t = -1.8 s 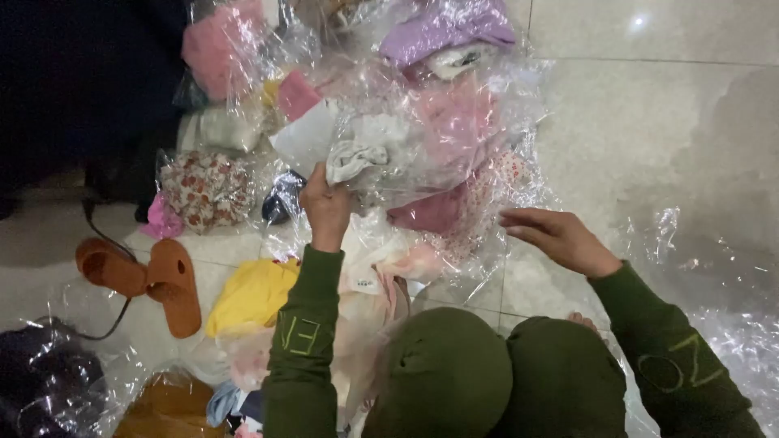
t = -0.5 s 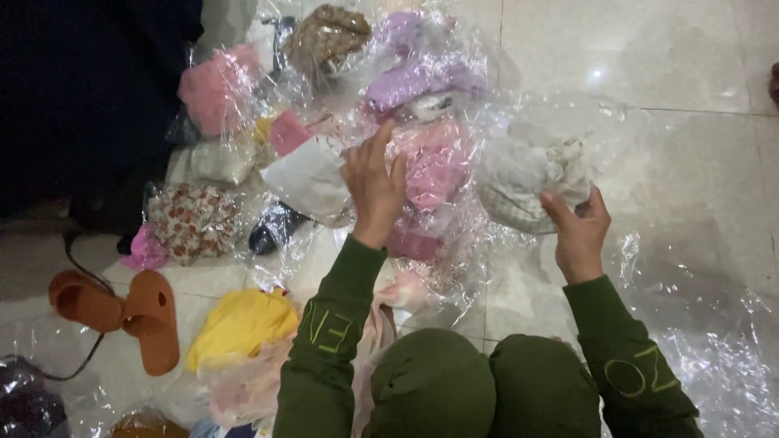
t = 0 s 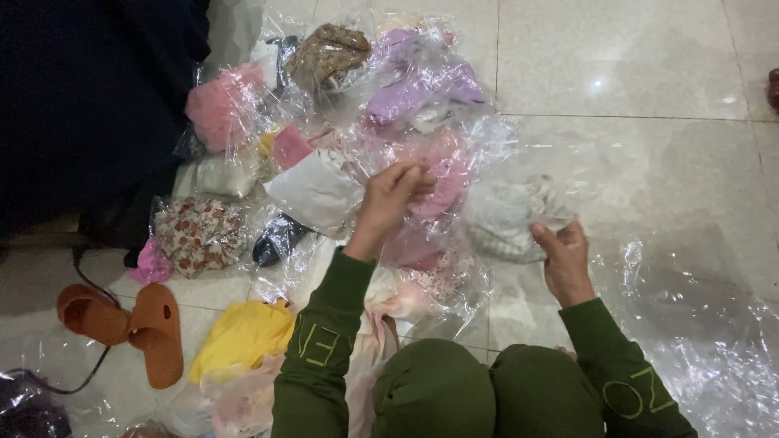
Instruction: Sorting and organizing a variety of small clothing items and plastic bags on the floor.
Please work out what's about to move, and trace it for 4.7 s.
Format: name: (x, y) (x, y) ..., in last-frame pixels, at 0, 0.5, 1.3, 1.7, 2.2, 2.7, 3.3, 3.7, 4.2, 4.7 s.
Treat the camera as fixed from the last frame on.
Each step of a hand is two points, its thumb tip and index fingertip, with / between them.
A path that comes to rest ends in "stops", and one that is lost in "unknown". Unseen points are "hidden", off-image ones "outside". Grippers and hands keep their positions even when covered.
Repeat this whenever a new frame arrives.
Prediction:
white checkered garment: (511, 219) (493, 265) (497, 286) (503, 295) (525, 291) (552, 233) (518, 269) (473, 248) (322, 289) (285, 345)
clear plastic bag: (493, 204) (473, 249) (476, 265) (483, 279) (507, 272) (532, 221) (492, 251) (481, 236) (695, 308) (675, 368)
left hand: (413, 167)/(423, 163) (385, 197)/(387, 197) (377, 197)/(388, 208) (391, 275)/(397, 268) (383, 261)/(401, 266) (373, 286)/(392, 273) (471, 277)/(478, 254) (434, 239)/(436, 239) (265, 301)/(270, 291) (258, 356)/(196, 342)
right hand: (532, 228)/(544, 210) (519, 238)/(534, 219) (564, 249)/(553, 236) (545, 280)/(544, 269) (581, 263)/(573, 262) (652, 219)/(654, 224) (575, 224)/(576, 217) (541, 270)/(547, 234) (770, 304)/outside (660, 376)/(703, 391)

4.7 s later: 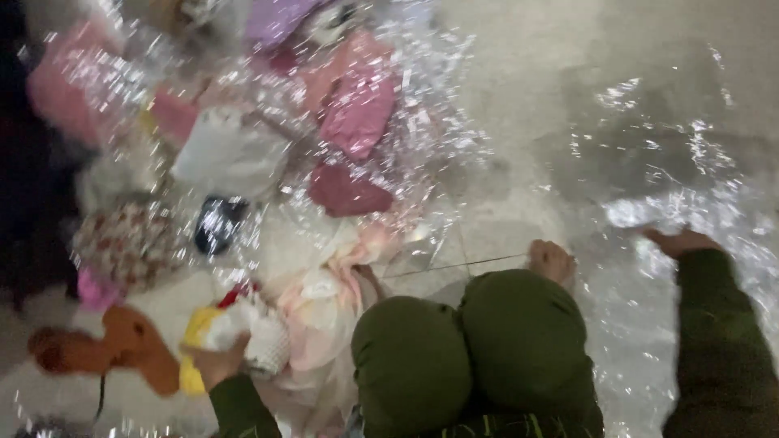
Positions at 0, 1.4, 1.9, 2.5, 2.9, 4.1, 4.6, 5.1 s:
white checkered garment: (252, 332) (219, 266) stops
folded bright pink garment: (358, 116) (379, 117) (369, 144) (338, 121) (338, 136) (377, 149) (397, 170) (508, 161)
clear plastic bag: (365, 122) (392, 130) (386, 152) (363, 164) (371, 160) (388, 144) (368, 143) (438, 153)
left hand: (245, 337)/(176, 347) (375, 132)/(362, 126) (366, 155)/(353, 128) (351, 137)/(354, 139) (363, 141)/(365, 151) (363, 94)/(365, 73) (288, 88)/(276, 102) (296, 124)/(289, 119)
right hand: (642, 227)/(686, 226) (444, 161)/(457, 164) (461, 145)/(457, 129) (480, 206)/(463, 137) (501, 97)/(489, 104) (463, 216)/(459, 216) (496, 151)/(483, 158) (509, 150)/(510, 137)

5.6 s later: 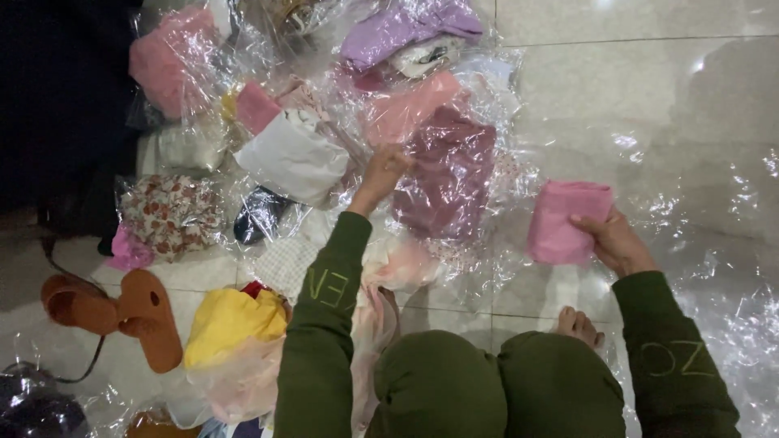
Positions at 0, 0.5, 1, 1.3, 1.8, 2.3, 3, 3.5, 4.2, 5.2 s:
folded bright pink garment: (568, 221) (584, 212) (582, 197) (551, 209) (462, 245) (273, 293) stops
clear plastic bag: (511, 207) (518, 195) (493, 187) (479, 195) (432, 238) hidden hidden hidden hidden hidden
dark mauve garment: (446, 174) (446, 174) (446, 174) (446, 174) (446, 174) (446, 174) (446, 174) (484, 158) (503, 186) (495, 200)
clear plastic bag: (448, 178) (448, 178) (448, 178) (448, 178) (448, 178) (448, 178) (448, 178) (456, 166) (481, 189) (469, 197)
left hand: (410, 160)/(408, 163) (407, 155)/(413, 155) (330, 161)/(403, 151) (442, 212)/(467, 178) (448, 222)/(454, 189) (282, 281)/(275, 276) (400, 204)/(375, 196) (458, 251)/(450, 237) (305, 166)/(353, 145) (388, 188)/(376, 181)
right hand: (576, 220)/(576, 197) (596, 208)/(600, 182) (595, 191)/(592, 168) (567, 210)/(562, 186) (507, 245)/(492, 208) unknown

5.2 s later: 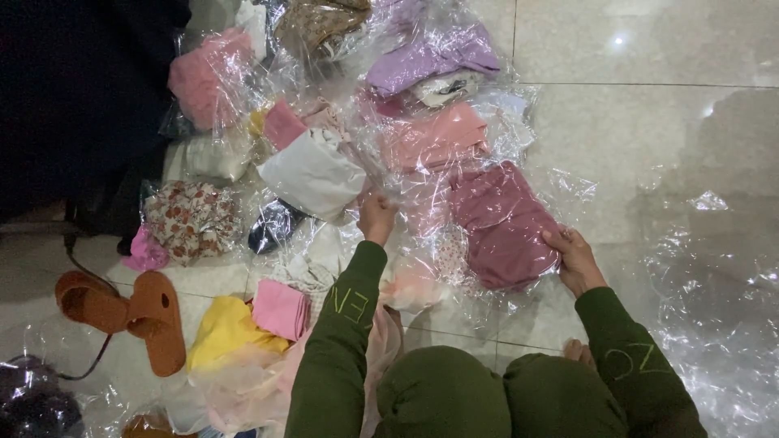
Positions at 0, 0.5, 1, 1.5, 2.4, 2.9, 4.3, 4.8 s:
dark mauve garment: (503, 225) (502, 228) (504, 226) (524, 215) (500, 232) (480, 234) (318, 232) (234, 337)
clear plastic bag: (481, 221) (480, 224) (482, 222) (500, 214) (478, 239) (473, 245) (704, 292) hidden
left hand: (397, 207)/(386, 199) (390, 196)/(387, 201) (411, 195)/(401, 186) (383, 196)/(409, 211) (464, 265)/(471, 237) (475, 237)/(458, 235) (286, 245)/(297, 242) (246, 333)/(238, 342)
right hand: (543, 232)/(553, 227) (542, 235)/(552, 230) (542, 233)/(554, 226) (571, 241)/(579, 219) (563, 250)/(558, 226) (553, 241)/(542, 216) outside unknown

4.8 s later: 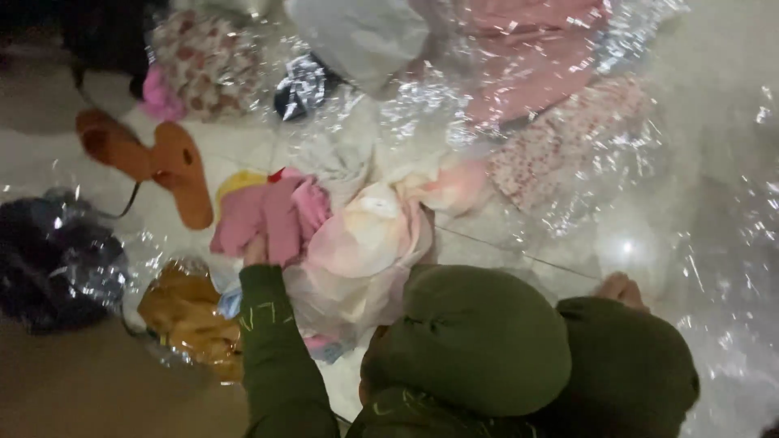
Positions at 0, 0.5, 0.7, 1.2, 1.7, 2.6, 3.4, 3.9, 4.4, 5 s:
dark mauve garment: (260, 219) (234, 233) stops
white garment with red flowers: (566, 140) (566, 140) (566, 140) (603, 111) (615, 32) (582, 173) (762, 113) outside outside outside
clear plastic bag: (572, 158) (572, 158) (572, 158) (617, 134) (642, 73) (632, 143) (713, 69) outside outside outside
left hand: (273, 216)/(267, 222) (316, 153)/(293, 141) (465, 161)/(458, 127) (548, 154)/(543, 110) (554, 100)/(521, 41) (710, 71)/(749, 30) outside (475, 28)/outside (482, 9)/outside outside

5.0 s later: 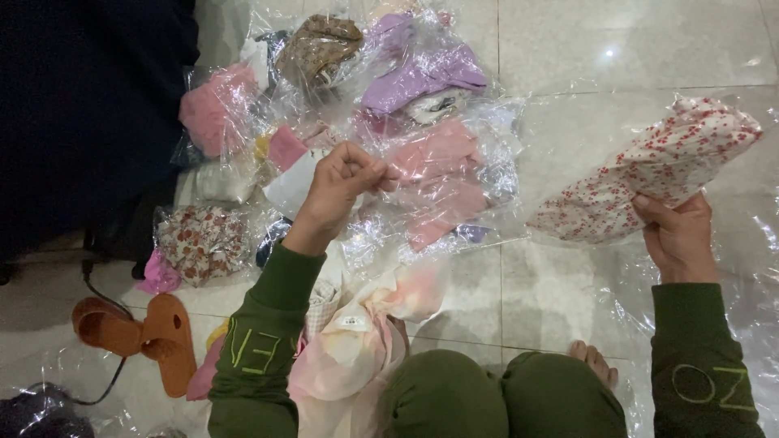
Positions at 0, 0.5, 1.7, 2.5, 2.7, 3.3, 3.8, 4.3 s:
white garment with red flowers: (645, 173) (647, 169) (645, 161) (660, 143) (631, 152) (571, 205) (504, 231) (481, 244)
clear plastic bag: (572, 168) (570, 165) (564, 156) (578, 149) (549, 172) (490, 232) (446, 250) (442, 264)
left hand: (380, 168)/(369, 170) (379, 165)/(380, 164) (325, 126)/(390, 151) (379, 234)/(410, 222) (422, 248)/(457, 198) (466, 257)/(486, 206) (511, 249)/(491, 200) (497, 248)/(482, 214)
right hand: (643, 201)/(662, 174) (643, 200)/(660, 175) (654, 180)/(675, 148) (657, 172)/(676, 137) (631, 182)/(640, 151) (575, 231)/(572, 202) (518, 252)/(520, 219) (496, 262)/(505, 216)

